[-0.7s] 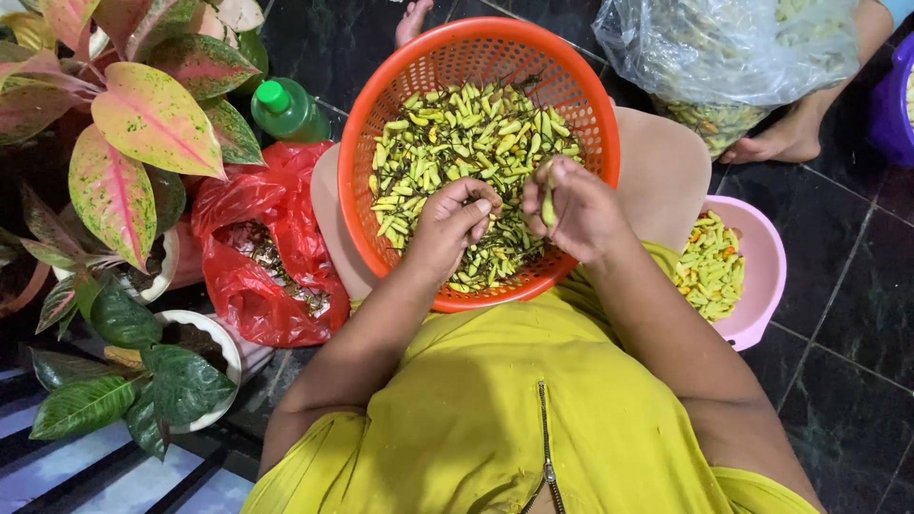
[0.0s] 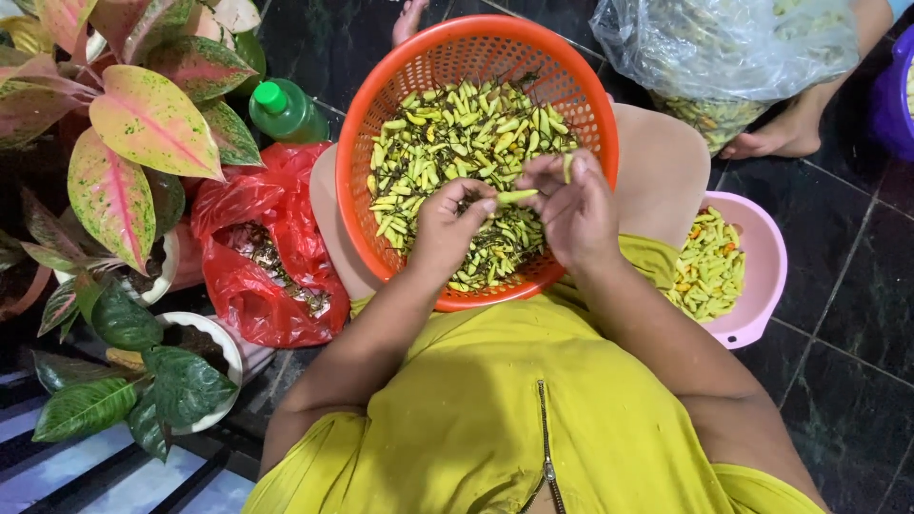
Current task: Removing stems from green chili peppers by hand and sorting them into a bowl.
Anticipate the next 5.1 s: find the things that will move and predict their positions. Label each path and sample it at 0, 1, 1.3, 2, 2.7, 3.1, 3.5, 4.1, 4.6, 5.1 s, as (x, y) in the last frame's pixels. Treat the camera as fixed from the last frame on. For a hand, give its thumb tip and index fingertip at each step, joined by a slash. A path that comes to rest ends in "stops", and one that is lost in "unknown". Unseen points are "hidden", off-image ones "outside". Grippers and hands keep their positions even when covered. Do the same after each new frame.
pale yellow-green chili pepper: hidden hidden hidden hidden (520, 219) (511, 220) (518, 218) (606, 219) hidden hidden
left hand: (492, 203)/(493, 196) (497, 209)/(501, 207) (501, 210)/(505, 209) (457, 185)/(463, 184) (515, 226)/(510, 209) (518, 230)/(508, 204) (513, 218)/(509, 209) (474, 205)/(480, 201) (464, 193)/(468, 192) (449, 183)/(455, 190)
right hand: (578, 161)/(553, 161) (523, 181)/(524, 195) (537, 173)/(536, 191) (555, 257)/(567, 244) (529, 217)/(528, 211) (516, 214)/(519, 219) (526, 218)/(526, 216) (615, 219)/(614, 215) (707, 255)/(714, 249) (535, 203)/(528, 183)

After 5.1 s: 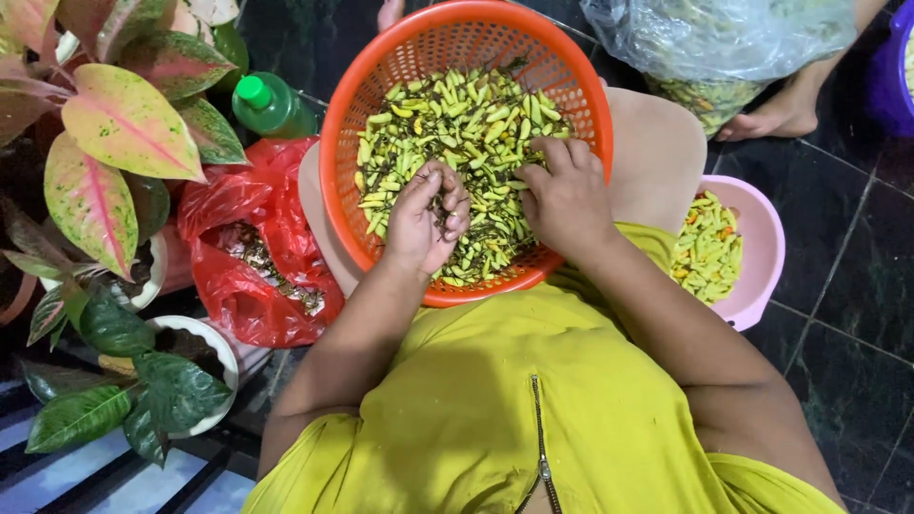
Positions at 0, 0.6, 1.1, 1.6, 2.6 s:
yellow-green chili pepper: hidden (533, 190) (510, 202) (513, 214) hidden
left hand: (438, 176)/(446, 183) (493, 202)/(495, 194) (503, 210)/(501, 203) (502, 218)/(504, 216) (496, 211)/(495, 192)
right hand: (528, 193)/(520, 173) (532, 198)/(530, 184) (520, 214)/(519, 176) (518, 201)/(526, 213) (521, 212)/(531, 206)

